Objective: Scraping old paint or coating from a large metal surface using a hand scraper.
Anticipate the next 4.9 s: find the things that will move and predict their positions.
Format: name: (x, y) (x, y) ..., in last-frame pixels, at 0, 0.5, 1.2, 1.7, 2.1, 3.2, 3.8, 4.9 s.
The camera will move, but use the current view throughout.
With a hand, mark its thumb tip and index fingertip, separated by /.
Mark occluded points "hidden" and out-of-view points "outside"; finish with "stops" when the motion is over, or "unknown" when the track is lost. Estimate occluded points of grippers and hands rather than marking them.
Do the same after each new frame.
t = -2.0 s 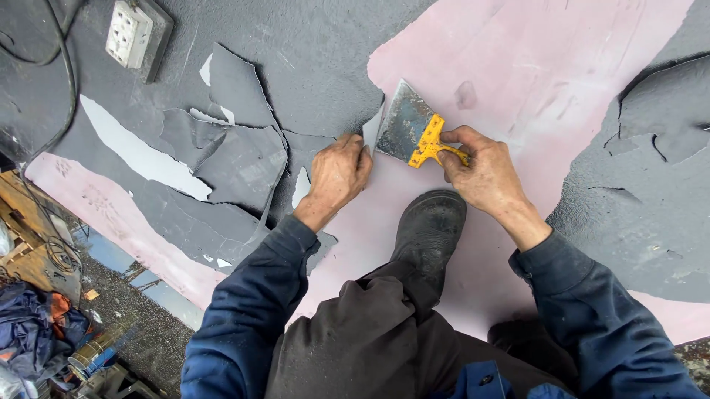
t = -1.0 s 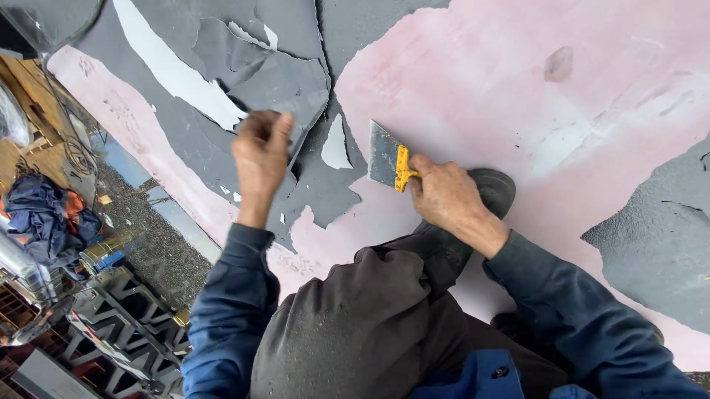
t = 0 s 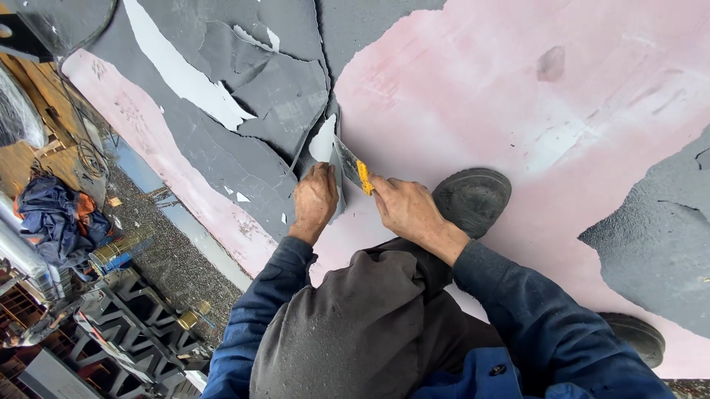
yellow-handled paint scraper: (359, 174) (370, 187) (467, 87) (560, 117) (570, 196) outside (660, 159) outside
jagged gray and white paint flake: (327, 155) (305, 161) (276, 105) stops
left hand: (332, 169)/(327, 168) (282, 161)/(281, 163) (326, 96)/(335, 107) (537, 96)/(531, 124) (585, 168)/(566, 165) outside (678, 122)/(665, 137) outside
right hand: (375, 193)/(374, 176) (384, 201)/(384, 187) (475, 120)/(482, 96) (566, 158)/(566, 139) (570, 211)/(544, 207) outside (664, 184)/(634, 183) outside

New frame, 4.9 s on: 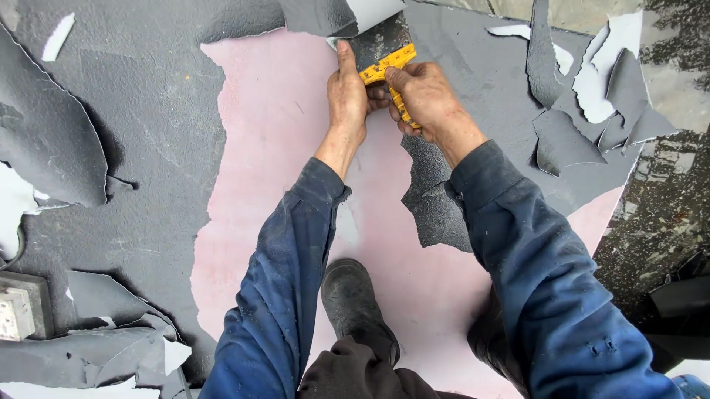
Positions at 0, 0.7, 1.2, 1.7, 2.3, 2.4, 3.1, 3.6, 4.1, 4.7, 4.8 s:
yellow-handled paint scraper: (386, 61) (390, 71) (379, 55) (370, 35) (357, 7) outside outside (395, 152) (381, 212) (387, 145) (387, 147)
curled gray paint sheet: (349, 16) (371, 30) (370, 15) outside hidden hidden hidden hidden hidden hidden hidden
left hand: (340, 38)/(378, 60) (342, 134)/(316, 105) (344, 132)/(316, 103) (340, 125)/(314, 96) (342, 130)/(318, 102) (341, 128)/(314, 99) (340, 129)/(316, 103) (326, 125)/(315, 100) (371, 183)/(362, 184) (384, 108)/(374, 113) (384, 109)/(369, 109)
right hand: (389, 67)/(385, 86) (416, 68)/(397, 67) (393, 46)/(391, 53) outside (368, 14)/(376, 31) outside/(338, 10) outside/(400, 6) (399, 186)/(411, 139) (376, 248)/(406, 202) (364, 175)/(402, 144) (363, 184)/(404, 151)

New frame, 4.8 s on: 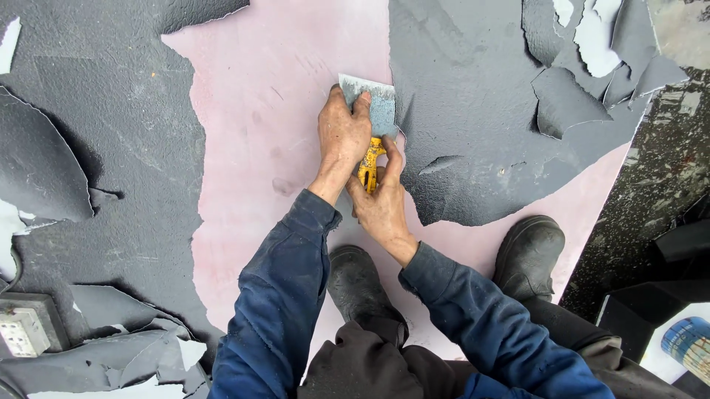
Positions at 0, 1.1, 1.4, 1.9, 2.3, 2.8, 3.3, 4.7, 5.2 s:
yellow-handled paint scraper: (371, 135) (383, 120) (427, 45) (376, 135) (372, 130) (389, 116) (423, 94) (384, 17) (354, 50)
small curled gray paint strip: hidden (411, 64) (437, 4) hidden hidden hidden hidden hidden hidden
narrow dark gray paint strip: hidden hidden hidden hidden hidden (420, 29) (424, 29) (415, 11) (427, 41)
left hand: (363, 94)/(348, 94) (360, 97)/(367, 119) (399, 13)/(401, 35) (371, 112)/(370, 116) (366, 105)/(365, 107) (386, 94)/(383, 98) (411, 70)/(411, 76) outside/(364, 6) (329, 7)/(343, 31)
right hand: (349, 178)/(389, 137) (388, 156)/(380, 166) (436, 79)/(425, 97) (378, 173)/(368, 185) (380, 168)/(369, 181) (390, 152)/(376, 162) (430, 124)/(420, 138) (377, 37)/(369, 62) (366, 56)/(358, 10)

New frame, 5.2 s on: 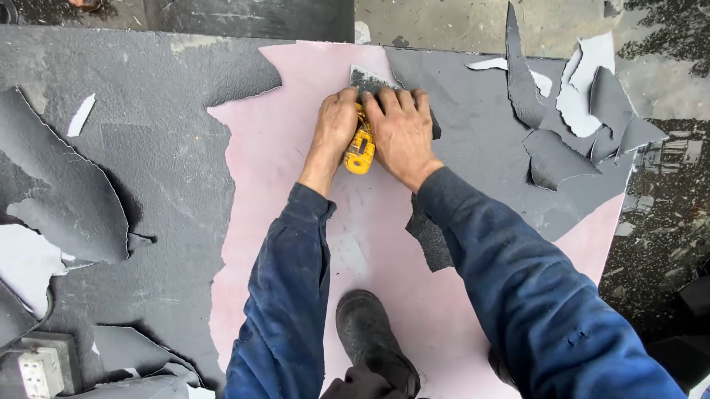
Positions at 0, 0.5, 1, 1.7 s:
yellow-handled paint scraper: (365, 119) (375, 106) (379, 123) (434, 268)
narrow dark gray paint strip: (427, 111) (436, 72) (430, 27) hidden
left hand: (345, 86)/(356, 103) (319, 146)/(302, 129) (320, 146)/(305, 127) (411, 171)/(389, 161)
right hand: (375, 124)/(369, 89) (389, 94)/(388, 74) (404, 114)/(411, 97) (438, 267)/(435, 242)

